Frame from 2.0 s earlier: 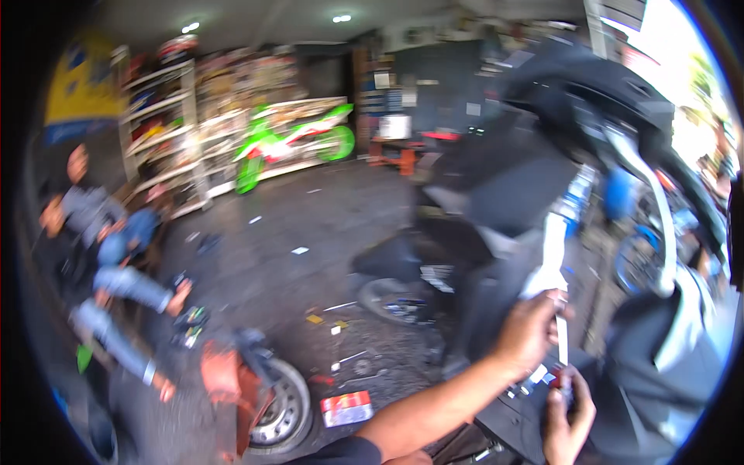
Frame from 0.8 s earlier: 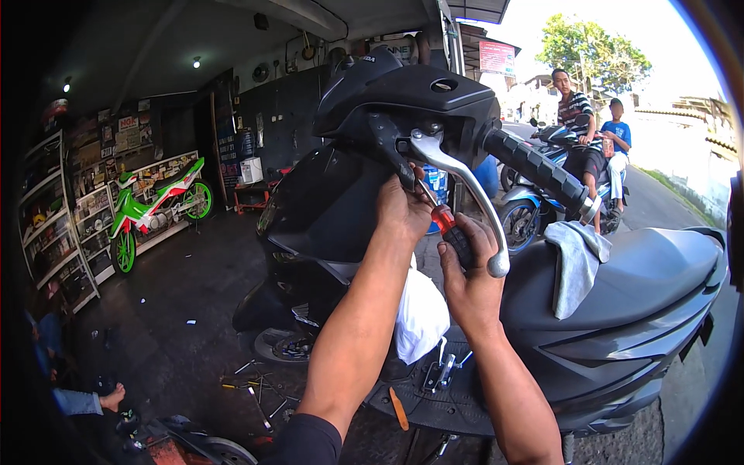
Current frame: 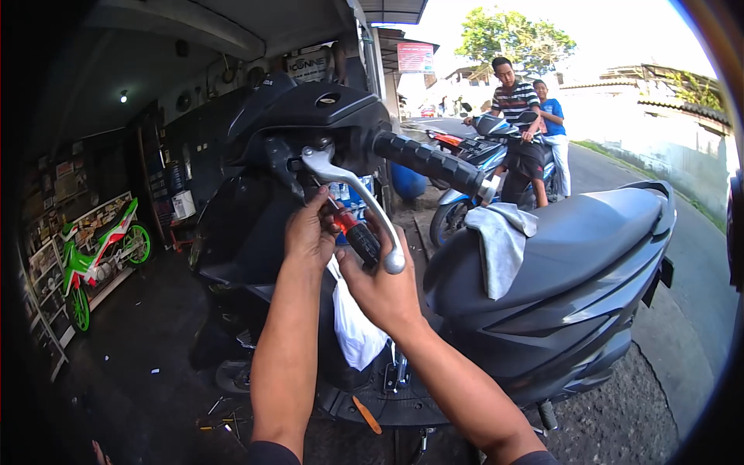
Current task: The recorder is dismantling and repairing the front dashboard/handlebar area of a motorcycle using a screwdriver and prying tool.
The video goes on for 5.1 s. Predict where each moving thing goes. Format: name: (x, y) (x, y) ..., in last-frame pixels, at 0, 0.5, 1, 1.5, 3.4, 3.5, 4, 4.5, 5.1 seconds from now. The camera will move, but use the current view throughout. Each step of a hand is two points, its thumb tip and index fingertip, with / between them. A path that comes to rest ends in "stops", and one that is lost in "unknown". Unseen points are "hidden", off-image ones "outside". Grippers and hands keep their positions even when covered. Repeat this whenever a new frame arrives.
red and black handled screwdriver: (344, 221) (360, 213) (359, 216) (350, 219) (448, 394) (446, 397) (438, 401) (430, 406) (418, 421)
left hand: (321, 186)/(328, 193) (342, 182)/(348, 194) (337, 180)/(349, 191) (328, 180)/(342, 191) (355, 406)/(355, 403) (359, 395)/(359, 390) (363, 386)/(364, 385) (372, 392)/(369, 391) (364, 388)/(365, 390)
right hand: (348, 250)/(372, 208) (377, 234)/(384, 219) (382, 225)/(376, 226) (355, 240)/(379, 221) (447, 407)/(460, 395) (445, 408)/(458, 396) (438, 413)/(453, 399) (434, 417)/(444, 401) (424, 432)/(435, 413)

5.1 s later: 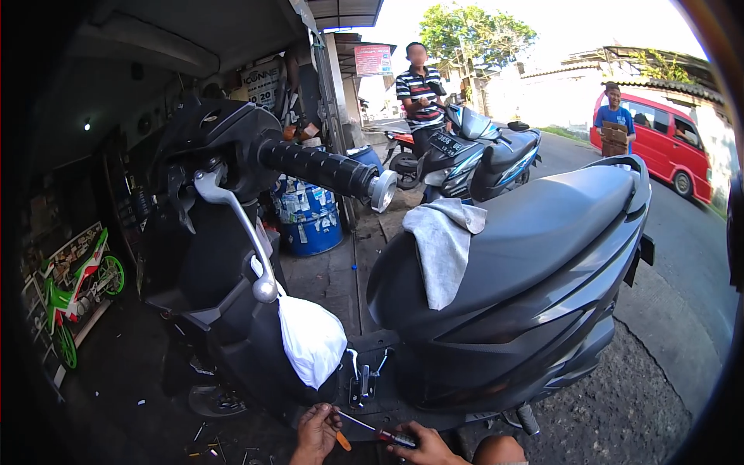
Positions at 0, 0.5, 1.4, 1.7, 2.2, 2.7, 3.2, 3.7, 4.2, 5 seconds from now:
red and black handled screwdriver: (385, 436) (382, 437) (291, 297) (274, 265) (261, 249) (261, 248) stops
small metal screw: hidden (333, 413) hidden hidden (237, 177) (239, 182) (237, 181) (238, 179) (231, 181) (221, 178)
left hand: (325, 406)/(327, 407) (324, 407)/(326, 408) (269, 221)/(271, 227) (256, 195)/(259, 198) (232, 185)/(246, 181) (233, 183)/(244, 180) (233, 181)/(243, 179) (233, 183)/(244, 181) (224, 178)/(233, 175) (217, 179)/(227, 175)
right hand: (393, 447)/(404, 426) (394, 449)/(401, 427) (302, 315)/(306, 297) (286, 282)/(287, 265) (272, 266)/(275, 248) (273, 265)/(275, 248) stops

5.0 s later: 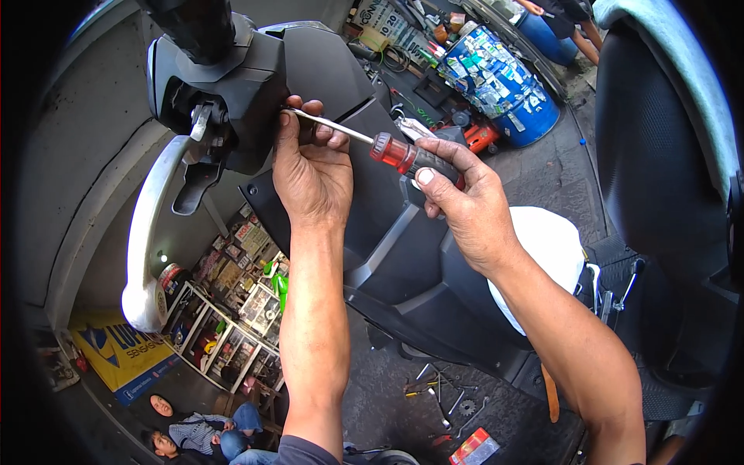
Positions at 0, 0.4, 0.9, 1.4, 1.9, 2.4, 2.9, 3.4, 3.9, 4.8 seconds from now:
red and black handled screwdriver: (394, 152) (395, 150) (392, 148) (390, 149) (396, 148) (401, 147) (413, 145) (416, 150) (403, 179) (393, 172)
left hand: (282, 115)/(295, 101) (283, 110)/(294, 96) (278, 112)/(293, 96) (311, 110)/(334, 101) (340, 101)/(363, 101) (348, 100)/(374, 106) (365, 98)/(377, 100) (360, 104)/(379, 107) (345, 100)/(360, 107) (335, 101)/(349, 108)
right hand: (421, 175)/(420, 149) (419, 173)/(419, 148) (417, 170)/(418, 145) (435, 146)/(414, 151) (446, 138)/(418, 152) (454, 138)/(419, 150) (454, 139)/(429, 155) (454, 141)/(424, 163) (435, 144)/(401, 168) (422, 148)/(394, 168)

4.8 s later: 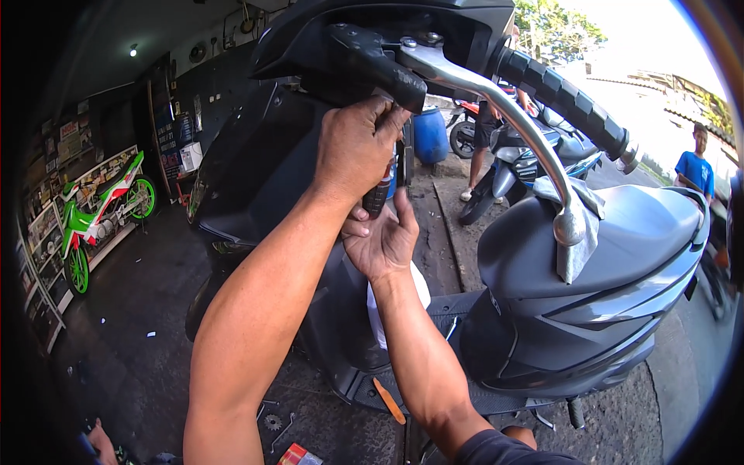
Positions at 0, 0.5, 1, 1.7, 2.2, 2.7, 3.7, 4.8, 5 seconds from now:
red and black handled screwdriver: (381, 181) (386, 185) (381, 198) (446, 377) (467, 439) (478, 437) outside (413, 453) (472, 462)
orange plastic pry tool: (389, 401) (389, 401) (389, 401) (389, 401) (389, 401) (389, 401) outside (222, 424) (222, 424)
left hand: (413, 111)/(402, 119) (414, 112)/(402, 118) (414, 111)/(405, 114) (428, 300)/(415, 281) (403, 357)/(399, 351) (405, 358)/(405, 361) (408, 369)/(406, 367) (318, 416)/(322, 418) (442, 401)/(452, 401)
right hand: (404, 179)/(367, 176) (401, 187)/(380, 171) (397, 185)/(378, 175) (468, 333)/(454, 324) (461, 445)/(460, 453) (465, 444)/(464, 451) outside (451, 443)/(449, 435) (499, 417)/(490, 408)

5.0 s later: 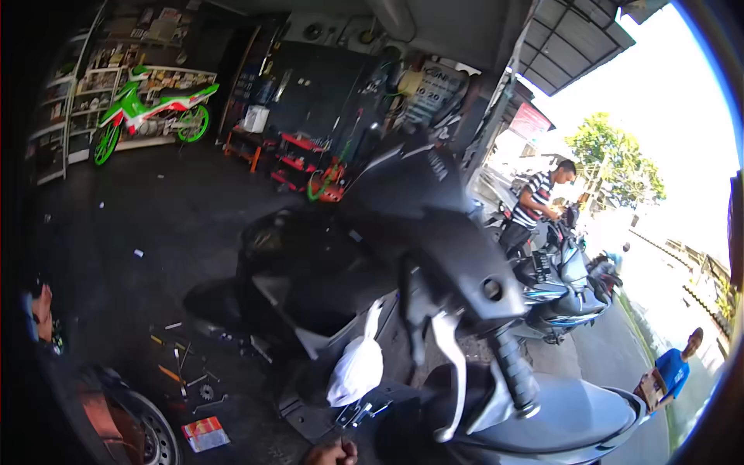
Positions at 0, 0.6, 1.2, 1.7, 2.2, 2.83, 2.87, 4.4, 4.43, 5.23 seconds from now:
red and black handled screwdriver: outside outside hidden (655, 433) (629, 387) (570, 313) (563, 314) (391, 211) (387, 212) (361, 216)
left hand: (349, 453)/(356, 456) outside unknown

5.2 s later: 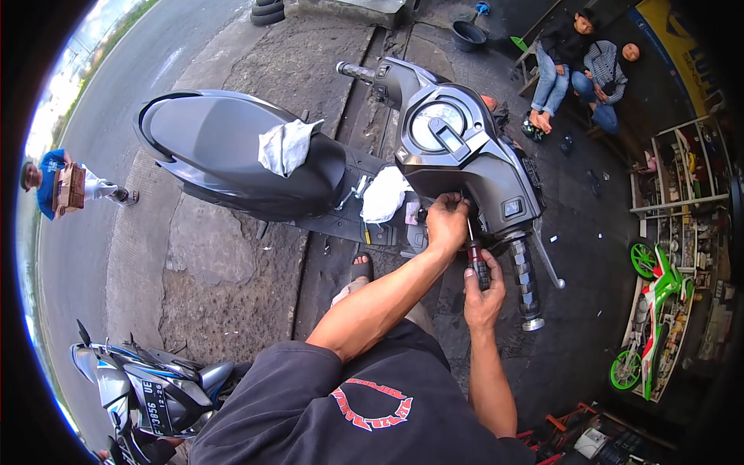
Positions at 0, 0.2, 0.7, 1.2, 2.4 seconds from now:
red and black handled screwdriver: (475, 252) (476, 250) (485, 249) (491, 248) (485, 249)
right hand: (470, 271)/(482, 253) (473, 267)/(486, 247) (484, 265)/(495, 246) (491, 263)/(499, 245) (496, 260)/(492, 250)

